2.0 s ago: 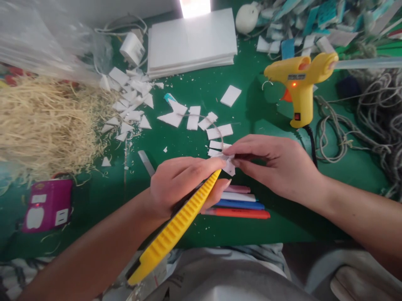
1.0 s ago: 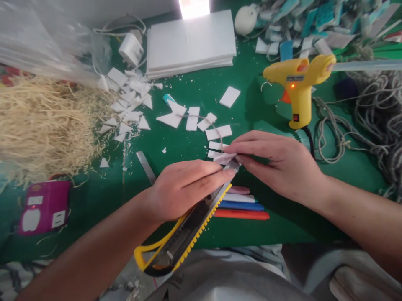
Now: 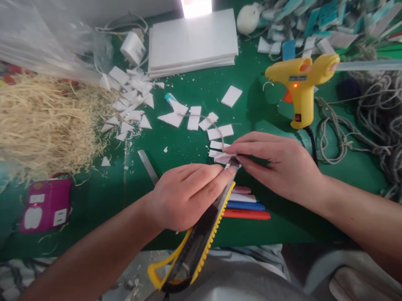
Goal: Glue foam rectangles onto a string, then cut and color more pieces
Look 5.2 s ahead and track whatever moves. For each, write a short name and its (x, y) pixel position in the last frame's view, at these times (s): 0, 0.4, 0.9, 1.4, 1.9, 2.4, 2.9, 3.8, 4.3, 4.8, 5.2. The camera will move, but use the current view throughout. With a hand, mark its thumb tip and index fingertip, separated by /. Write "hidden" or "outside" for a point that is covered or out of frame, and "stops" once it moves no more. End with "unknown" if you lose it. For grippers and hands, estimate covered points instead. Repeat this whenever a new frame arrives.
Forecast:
yellow utility knife: (200, 232) (197, 231) (197, 229) (198, 231) (195, 231) (196, 229) (196, 227) (190, 238) (178, 228) (182, 225) (186, 229)
left hand: (220, 188)/(232, 177) (220, 187)/(232, 176) (221, 185)/(232, 174) (222, 187)/(232, 175) (220, 189)/(232, 178) (220, 187)/(232, 178) (220, 186)/(231, 176) (224, 192)/(236, 181) (221, 183)/(231, 176) (226, 182)/(230, 171) (218, 183)/(233, 175)

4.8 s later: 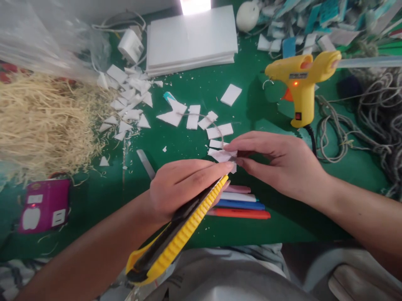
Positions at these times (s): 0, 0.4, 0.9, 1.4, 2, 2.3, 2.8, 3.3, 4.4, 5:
yellow utility knife: (181, 226) (185, 229) (191, 231) (194, 238) (197, 230) (196, 230) (197, 230) (188, 223) (184, 230) (171, 157)
length of grey string: hidden hidden hidden hidden hidden hidden (185, 106) (153, 147) (336, 128) hidden
left hand: (226, 182)/(230, 170) (217, 182)/(232, 174) (223, 185)/(235, 174) (222, 190)/(234, 176) (224, 183)/(233, 170) (222, 184)/(232, 171) (224, 184)/(233, 171) (219, 180)/(232, 169) (213, 175)/(223, 163) (153, 130)/(164, 124)

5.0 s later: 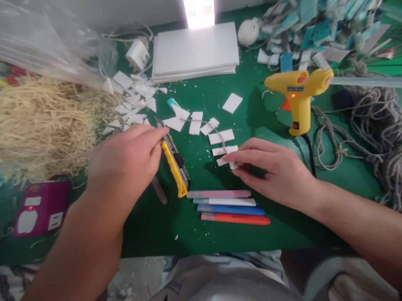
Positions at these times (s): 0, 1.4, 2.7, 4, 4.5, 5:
yellow utility knife: (174, 162) (165, 160) stops
left hand: (158, 135)/(168, 130) (217, 179)/(225, 176) (121, 155)/(110, 130) (193, 151)/(198, 153) (203, 135)/(216, 130) unknown
right hand: (238, 164)/(221, 164) (252, 145)/(239, 137) (258, 143)/(246, 132) (234, 187)/(228, 190) (236, 213)/(232, 200) (236, 268)/(237, 238)

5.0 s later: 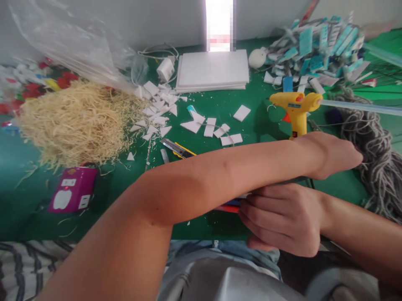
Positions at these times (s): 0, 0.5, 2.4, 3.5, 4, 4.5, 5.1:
length of grey string: hidden hidden hidden (101, 149) (166, 154) (236, 156) (248, 179)
right hand: (244, 240)/(244, 220) (248, 224)/(244, 206) (368, 169)/(367, 153) (181, 184)/(184, 185) (241, 155)/(250, 154) (239, 157)/(241, 157) (270, 211)/(277, 216)

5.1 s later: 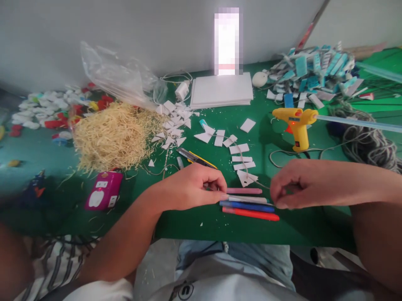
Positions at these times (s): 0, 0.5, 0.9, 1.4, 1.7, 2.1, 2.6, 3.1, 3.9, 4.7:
yellow utility knife: (196, 159) (196, 159) (203, 166) (202, 155) (134, 145) (176, 169) (201, 180) (202, 182) (201, 183) (205, 181)
length of grey string: (254, 181) (232, 184) (235, 192) (237, 188) (238, 166) (243, 161) (244, 158) (244, 161) (245, 165) (246, 160)
left hand: (225, 197)/(221, 200) (230, 186)/(226, 190) (193, 162)/(197, 161) (195, 157)/(202, 149) (174, 133)/(155, 140) (187, 158)/(187, 171) (213, 184)/(212, 186) (211, 188)/(213, 188) (207, 193)/(211, 191) (213, 193)/(212, 190)
right hand: (274, 209)/(281, 214) (230, 190)/(236, 189) (236, 201)/(244, 202) (234, 195)/(243, 193) (240, 168)/(249, 169) (242, 159)/(250, 162) (245, 160)/(252, 163) (242, 170)/(251, 170) (243, 171)/(253, 175) (243, 172)/(241, 157)

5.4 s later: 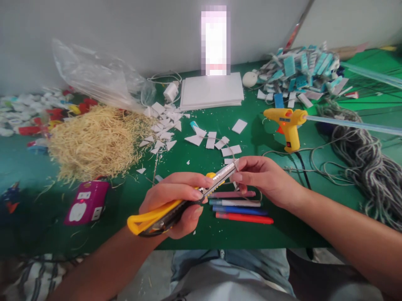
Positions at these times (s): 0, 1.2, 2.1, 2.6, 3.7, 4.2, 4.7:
yellow utility knife: (179, 204) (185, 195) (181, 174) (187, 181) (232, 185) (219, 174) (221, 167)
length of grey string: (236, 166) (237, 163) (237, 162) (236, 161) (251, 152) (238, 162) (237, 162)
left hand: (200, 205)/(200, 201) (209, 187)/(205, 187) (199, 174)/(195, 168) (210, 179)/(205, 175) (224, 193)/(240, 167) (219, 188)/(226, 158) (216, 173)/(217, 158)
right hand: (230, 181)/(237, 177) (233, 164)/(240, 177) (233, 164)/(238, 175) (230, 165)/(234, 177) (247, 147)/(251, 168) (232, 161)/(237, 177) (231, 165)/(234, 179)

